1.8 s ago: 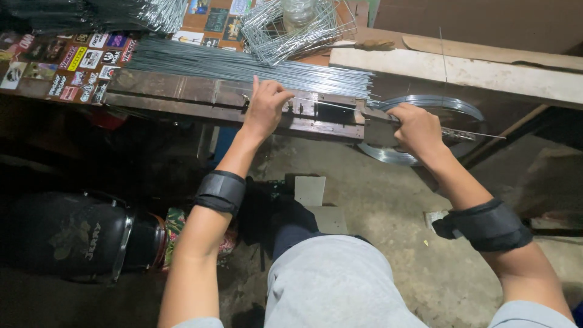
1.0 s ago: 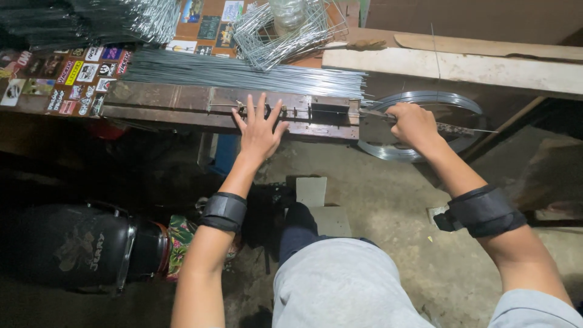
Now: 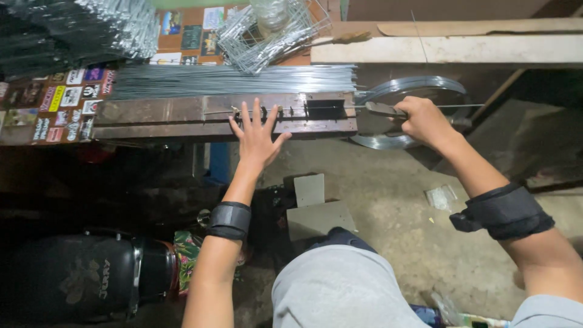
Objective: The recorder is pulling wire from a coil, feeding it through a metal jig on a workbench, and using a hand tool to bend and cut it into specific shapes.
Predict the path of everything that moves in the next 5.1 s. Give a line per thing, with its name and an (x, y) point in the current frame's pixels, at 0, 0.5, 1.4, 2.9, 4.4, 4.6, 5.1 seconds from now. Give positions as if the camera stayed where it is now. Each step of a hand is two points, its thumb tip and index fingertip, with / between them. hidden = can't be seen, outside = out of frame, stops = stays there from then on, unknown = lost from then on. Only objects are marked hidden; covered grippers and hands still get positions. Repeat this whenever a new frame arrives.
metal bending tool with long handle: (410, 115) (428, 83) (360, 61) (348, 62) (355, 65) (347, 62) (349, 62)
right hand: (399, 118)/(396, 110) (406, 107)/(407, 96) (359, 86)/(361, 85) (356, 85)/(354, 85) (349, 88)/(354, 86) stops

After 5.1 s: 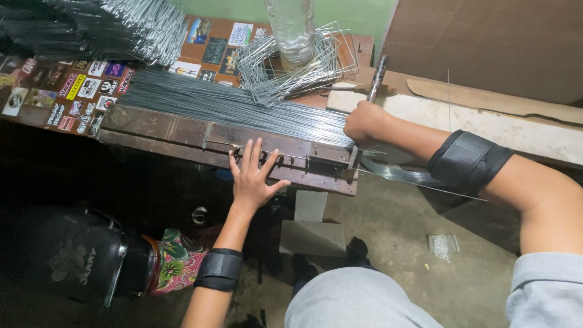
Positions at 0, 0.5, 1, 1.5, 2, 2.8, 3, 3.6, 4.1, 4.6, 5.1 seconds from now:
metal bending tool with long handle: (368, 111) (387, 123) (407, 151) (407, 183) (409, 183) (354, 218) (365, 209) (419, 194) (415, 170) stops
single thin steel wire: (345, 168) (343, 165) (344, 163) (345, 167) (346, 170) (351, 163) (350, 159) (276, 160) (289, 166) (289, 175) (292, 167)
left hand: (289, 183)/(277, 150) (286, 181)/(275, 149) (287, 178)/(273, 146) (289, 178)/(277, 147) (289, 178)/(276, 146) (286, 166)/(280, 141) (286, 156)/(288, 137) (264, 180)/(270, 166) (284, 215)/(285, 194) (281, 187)/(277, 168) (291, 183)/(291, 166)
right hand: (363, 137)/(365, 135) (376, 147)/(375, 141) (384, 164)/(388, 162) (380, 179)/(386, 178) (381, 181)/(389, 179) (335, 210)/(335, 211) (346, 201)/(351, 207) (402, 188)/(395, 178) (396, 172)/(386, 166) stops

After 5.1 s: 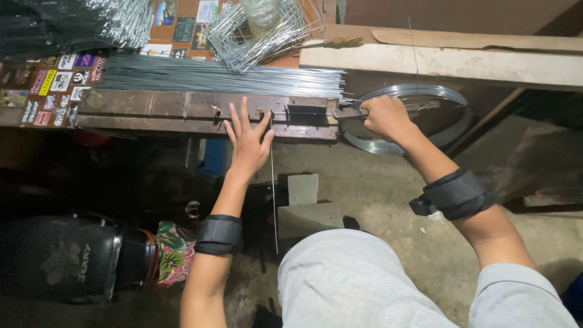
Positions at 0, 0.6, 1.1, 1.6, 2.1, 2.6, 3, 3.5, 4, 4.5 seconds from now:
metal bending tool with long handle: (388, 110) (386, 114) (393, 103) (397, 73) (367, 62) (346, 64) (343, 66) (347, 67) stops
left hand: (273, 133)/(271, 116) (276, 133)/(273, 116) (279, 136)/(274, 117) (282, 137)/(275, 119) (283, 144)/(273, 115) stops
right hand: (371, 116)/(362, 111) (368, 119)/(360, 116) (381, 110)/(368, 101) (377, 95)/(376, 96) (359, 89)/(361, 87) (349, 92)/(349, 88) (349, 94)/(348, 90) (346, 90)/(348, 88) stops

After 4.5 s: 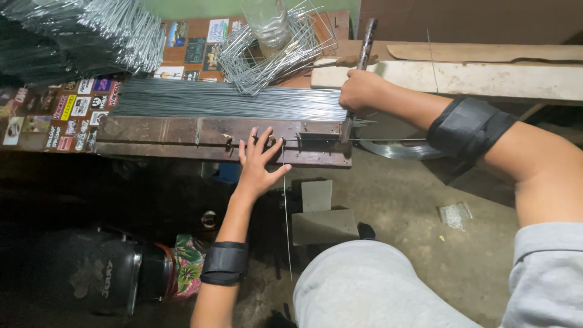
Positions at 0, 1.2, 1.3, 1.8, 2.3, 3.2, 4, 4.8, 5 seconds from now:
metal bending tool with long handle: (359, 80) (362, 86) (359, 84) (366, 82) (347, 79) (344, 80) (351, 80) (390, 100) (396, 112)
right hand: (356, 105)/(360, 104) (364, 109)/(365, 106) (359, 105)/(361, 103) (357, 103)/(365, 103) (355, 107)/(352, 104) (348, 106)/(348, 104) (355, 107)/(353, 105) (378, 126)/(379, 121) (375, 135)/(377, 127)

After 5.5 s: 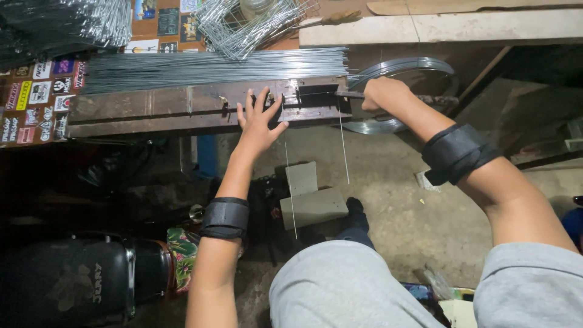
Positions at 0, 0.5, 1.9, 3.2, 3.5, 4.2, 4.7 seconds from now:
metal bending tool with long handle: (397, 97) (393, 108) (355, 124) (357, 86) (358, 85) (361, 88) (393, 62)
single thin steel wire: (282, 100) (284, 97) (290, 101) (263, 151) (262, 152) stops
left hand: (287, 126)/(281, 100) (287, 124)/(282, 98) (286, 110)/(281, 86) (259, 124)/(253, 104) (259, 119)/(248, 101) (265, 121)/(257, 103) (271, 130)/(253, 101)
right hand: (369, 106)/(377, 101) (365, 111)/(373, 107) (336, 130)/(343, 134) (343, 89)/(348, 89) (349, 91)/(344, 88) (350, 95)/(349, 91) (380, 83)/(369, 68)

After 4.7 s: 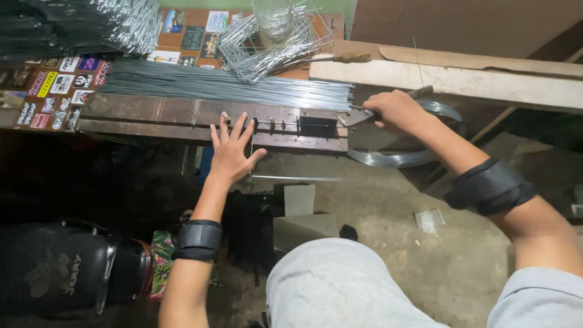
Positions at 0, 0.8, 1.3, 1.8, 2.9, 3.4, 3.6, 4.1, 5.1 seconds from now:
metal bending tool with long handle: (390, 105) (370, 83) (354, 77) (347, 79) (367, 84) (390, 106) (395, 120) (394, 137) (384, 167)
left hand: (265, 152)/(252, 123) (265, 159)/(254, 127) (265, 158)/(255, 127) (266, 158)/(255, 128) (265, 154)/(254, 125) (264, 150)/(254, 123) (263, 149)/(253, 122) (263, 149)/(253, 122) (250, 141)/(249, 124)
right hand: (375, 122)/(366, 107) (361, 106)/(364, 103) (352, 100)/(351, 101) (346, 101)/(348, 102) (361, 109)/(360, 106) (372, 124)/(374, 121) (374, 133)/(378, 128) (370, 142)/(376, 140) (363, 163)/(358, 162)

